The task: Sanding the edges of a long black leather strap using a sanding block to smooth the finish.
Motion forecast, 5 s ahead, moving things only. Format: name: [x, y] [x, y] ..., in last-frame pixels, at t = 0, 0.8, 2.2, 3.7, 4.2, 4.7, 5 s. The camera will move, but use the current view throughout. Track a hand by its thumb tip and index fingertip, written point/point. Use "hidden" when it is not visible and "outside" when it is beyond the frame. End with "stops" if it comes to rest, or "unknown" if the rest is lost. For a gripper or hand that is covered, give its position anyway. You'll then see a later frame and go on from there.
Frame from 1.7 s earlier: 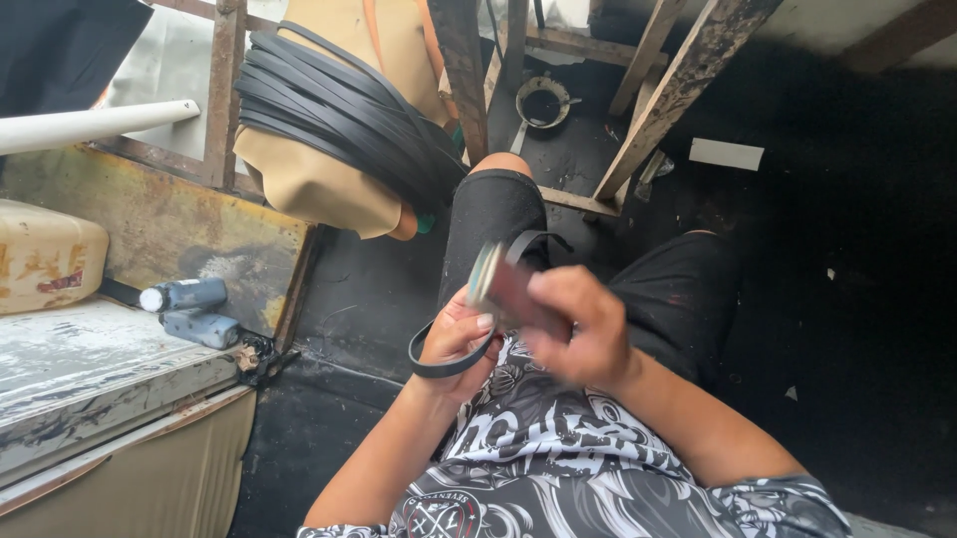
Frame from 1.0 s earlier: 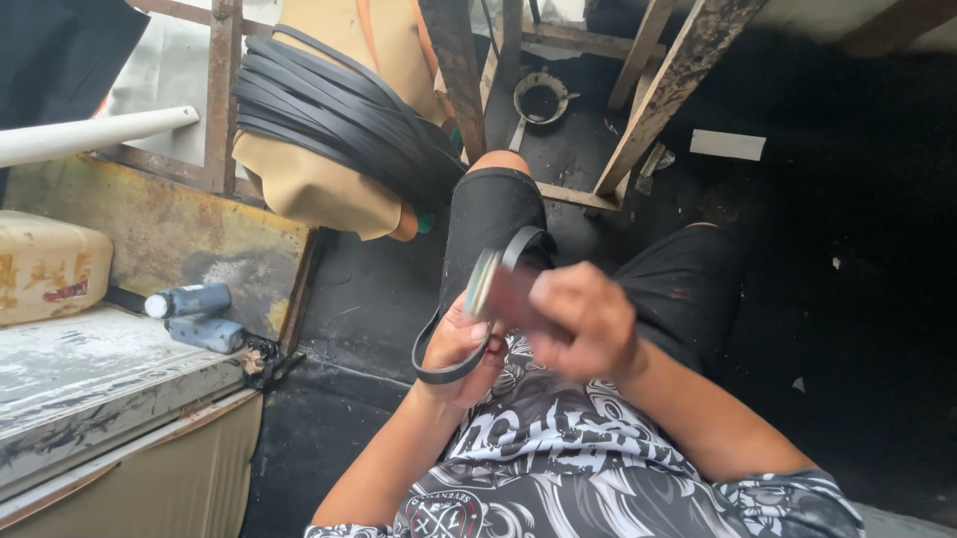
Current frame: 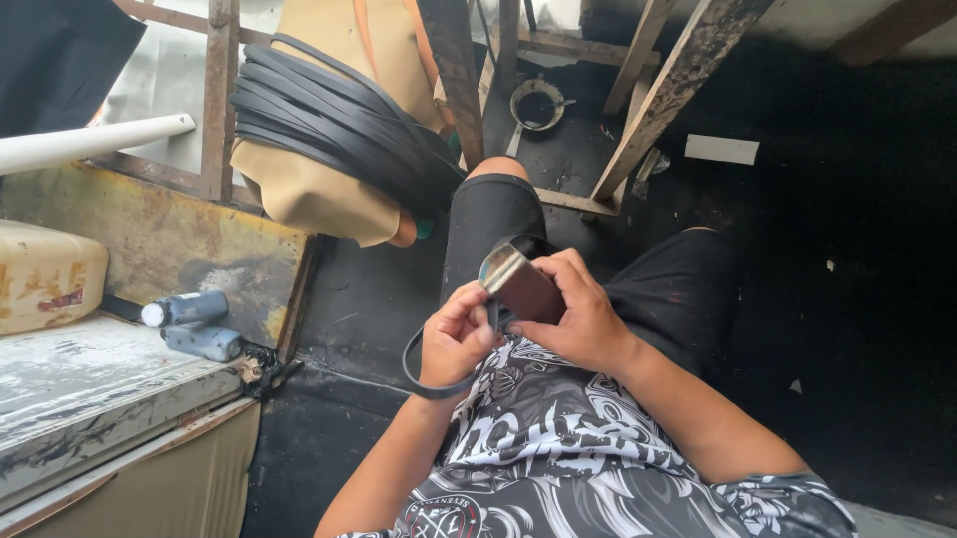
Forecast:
reddish-brown sanding block: [525, 287] [520, 312] [542, 272] [519, 286] [503, 327] [499, 349] [501, 343]
long black leather strap: [492, 317] [493, 299] [505, 318] [492, 321] [479, 361] [490, 307] [491, 303]
left hand: [495, 333]/[488, 292] [515, 332]/[500, 307] [500, 328]/[506, 300] [485, 311]/[490, 283] [476, 322]/[488, 262] [477, 342]/[486, 264] [476, 349]/[484, 270]
right hand: [514, 327]/[528, 265] [516, 330]/[512, 307] [535, 253]/[530, 261] [515, 319]/[513, 261] [513, 358]/[500, 320] [503, 376]/[491, 346] [511, 369]/[499, 338]

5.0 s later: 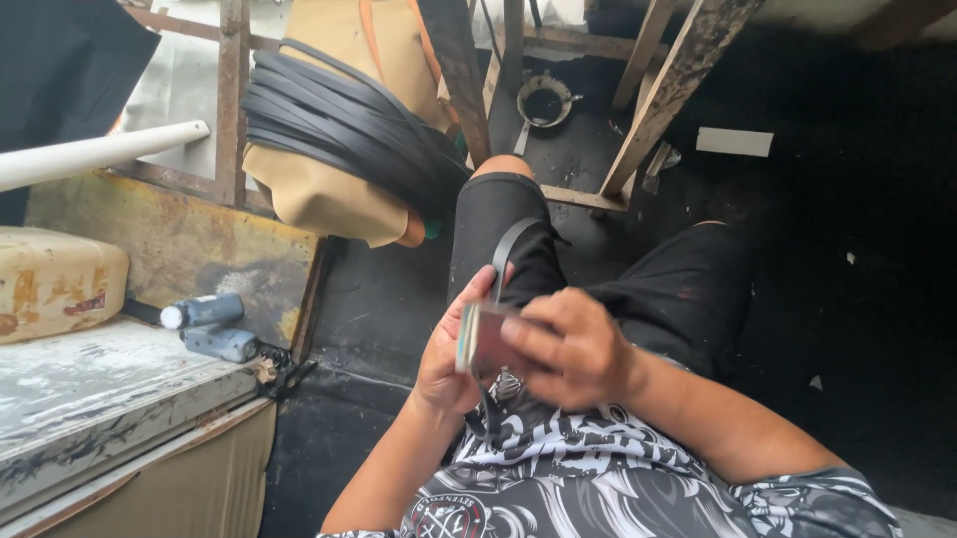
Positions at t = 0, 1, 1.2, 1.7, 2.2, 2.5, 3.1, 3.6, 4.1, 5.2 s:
reddish-brown sanding block: [505, 339] [527, 291] [507, 371] [525, 320] [541, 275] [536, 275] [530, 291] [531, 288] [504, 383] [498, 363]
long black leather strap: [495, 299] [495, 332] [495, 325] [497, 351] [491, 336] [486, 334] [489, 342] [498, 335] [487, 331] [492, 315]
left hand: [480, 345]/[489, 267] [489, 323]/[490, 288] [493, 330]/[491, 266] [497, 339]/[494, 267] [485, 348]/[492, 273] [477, 351]/[488, 274] [479, 362]/[492, 288] [492, 326]/[494, 293] [487, 340]/[486, 262] [484, 351]/[491, 270]
right hand: [516, 365]/[503, 334] [523, 322]/[523, 271] [519, 384]/[503, 368] [533, 353]/[524, 311] [538, 306]/[539, 260] [536, 306]/[535, 261] [533, 325]/[527, 283] [527, 320]/[527, 272] [517, 404]/[496, 375] [518, 354]/[507, 340]

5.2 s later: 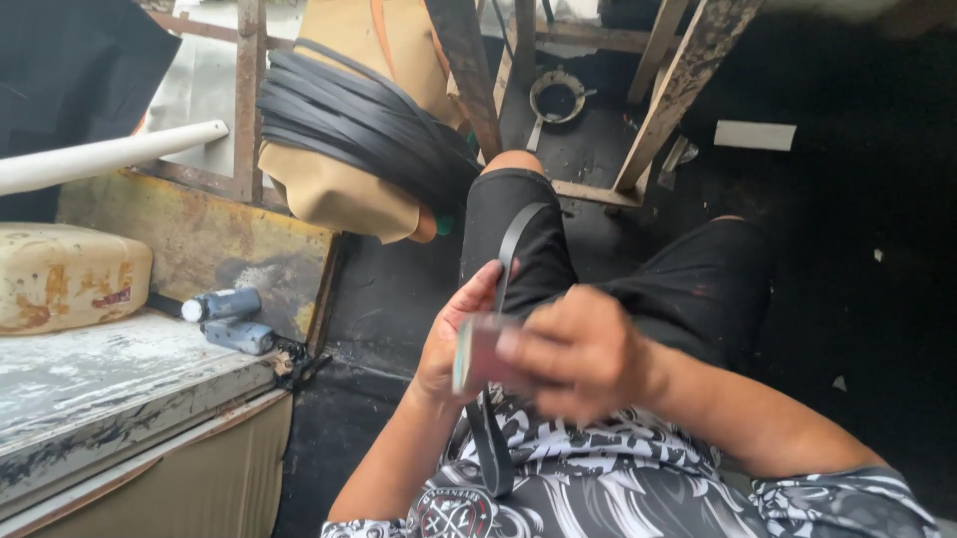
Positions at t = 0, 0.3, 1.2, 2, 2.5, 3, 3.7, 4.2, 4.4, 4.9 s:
reddish-brown sanding block: [502, 354] [499, 377] [494, 389] [501, 345] [529, 283] [520, 290] [527, 277] [491, 356] [493, 338] [531, 266]
long black leather strap: [498, 308] [497, 325] [490, 337] [501, 302] [495, 338] [493, 341] [485, 333] [486, 313] [487, 296] [485, 331]
left hand: [489, 343]/[497, 263] [495, 340]/[500, 265] [489, 344]/[491, 260] [483, 346]/[496, 266] [495, 347]/[500, 270] [478, 336]/[490, 307] [480, 351]/[488, 273] [471, 343]/[483, 267] [469, 347]/[483, 263] [475, 353]/[487, 274]
right hand: [523, 346]/[511, 332] [542, 306]/[532, 279] [517, 408]/[492, 387] [519, 365]/[506, 364] [534, 303]/[528, 278] [526, 313]/[513, 274] [533, 302]/[521, 264] [500, 376]/[484, 351] [507, 365]/[489, 337] [538, 292]/[528, 251]

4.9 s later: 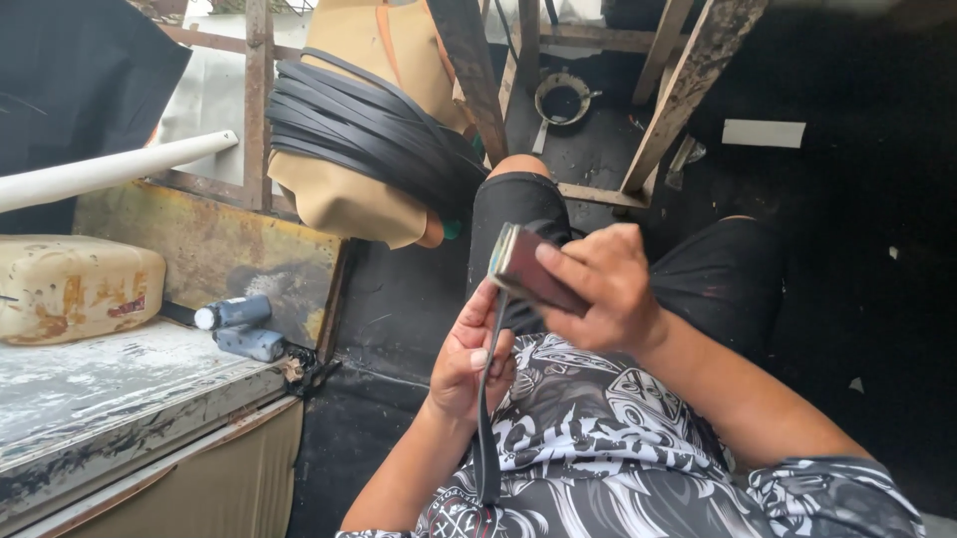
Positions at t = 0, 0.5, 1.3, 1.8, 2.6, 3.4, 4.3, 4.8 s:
reddish-brown sanding block: [538, 272] [532, 275] [521, 300] [494, 336] [478, 382] [498, 296] [484, 309] [494, 284]
long black leather strap: [493, 338] [504, 333] [494, 336] [488, 293] [478, 328] [478, 342] [472, 346] [469, 340]
left hand: [484, 360]/[495, 280] [493, 329]/[497, 289] [491, 341]/[489, 276] [478, 335]/[481, 261] [474, 340]/[476, 269] [476, 354]/[478, 285] [473, 346]/[472, 279] [464, 361]/[468, 285]
right hand: [546, 299]/[535, 258] [530, 301]/[529, 255] [540, 337]/[515, 290] [513, 359]/[488, 333] [500, 399]/[473, 381] [517, 324]/[487, 292] [505, 337]/[479, 309] [513, 303]/[482, 281]

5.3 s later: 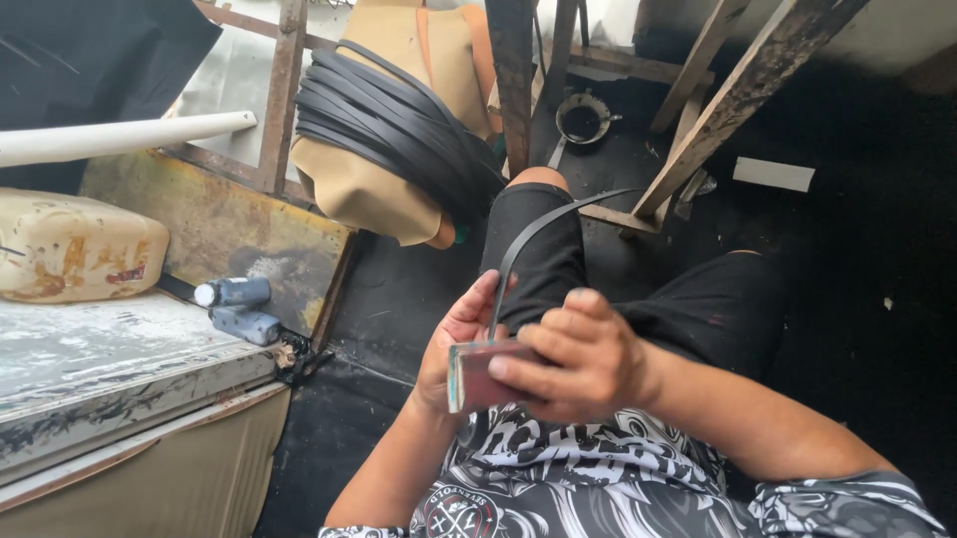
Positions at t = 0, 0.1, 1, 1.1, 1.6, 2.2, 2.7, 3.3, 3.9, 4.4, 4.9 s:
reddish-brown sanding block: [499, 375] [538, 269] [529, 283] [526, 294] [529, 299] [515, 321] [499, 387] [496, 394] [533, 276] [508, 385] [550, 270]
long black leather strap: [492, 326] [491, 333] [487, 337] [491, 342] [489, 342] [502, 279] [496, 329] [498, 334] [505, 331] [499, 327] [497, 333]
left hand: [478, 342]/[492, 275] [487, 355]/[494, 290] [482, 350]/[493, 285] [488, 351]/[498, 286] [488, 349]/[496, 278] [485, 350]/[492, 274] [491, 343]/[497, 272] [487, 349]/[500, 277] [500, 333]/[504, 294] [497, 343]/[501, 278] [490, 352]/[501, 283]
right hand: [515, 393]/[494, 370] [536, 317]/[515, 288] [539, 304]/[519, 277] [542, 315]/[518, 284] [540, 318]/[520, 292] [535, 341]/[509, 315] [520, 405]/[495, 386] [515, 383]/[493, 365] [536, 302]/[526, 258] [528, 404]/[502, 377] [554, 299]/[545, 261]

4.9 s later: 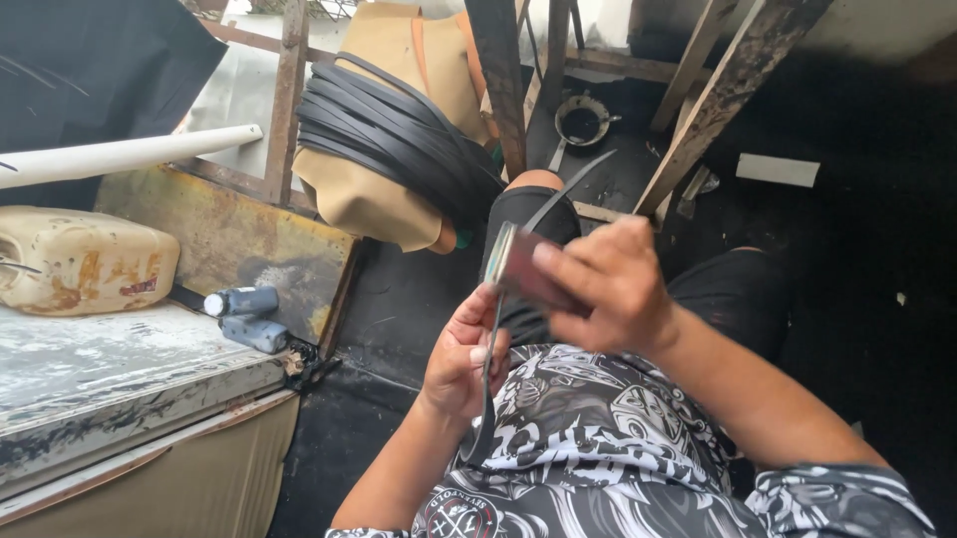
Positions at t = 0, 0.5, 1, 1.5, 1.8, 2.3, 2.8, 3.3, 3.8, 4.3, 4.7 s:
reddish-brown sanding block: [538, 271] [508, 343] [521, 316] [505, 343] [506, 348] [508, 336] [543, 289] [518, 347] [512, 346] [548, 274] [531, 307]
long black leather strap: [492, 335] [505, 298] [494, 352] [497, 297] [495, 305] [489, 296] [484, 335] [496, 305] [500, 300] [497, 337] [498, 352]
left hand: [485, 354]/[496, 285] [483, 361]/[496, 287] [492, 347]/[496, 296] [479, 355]/[492, 276] [479, 356]/[492, 282] [482, 349]/[489, 274] [477, 356]/[488, 282] [481, 363]/[491, 288] [485, 361]/[495, 283] [497, 358]/[502, 280] [495, 365]/[505, 303]
right hand: [544, 300]/[532, 262] [523, 355]/[504, 333] [533, 336]/[514, 304] [522, 360]/[499, 339] [522, 364]/[497, 343] [513, 356]/[501, 331] [548, 318]/[537, 281] [536, 370]/[513, 342] [525, 368]/[502, 339] [558, 299]/[543, 261] [549, 332]/[520, 300]

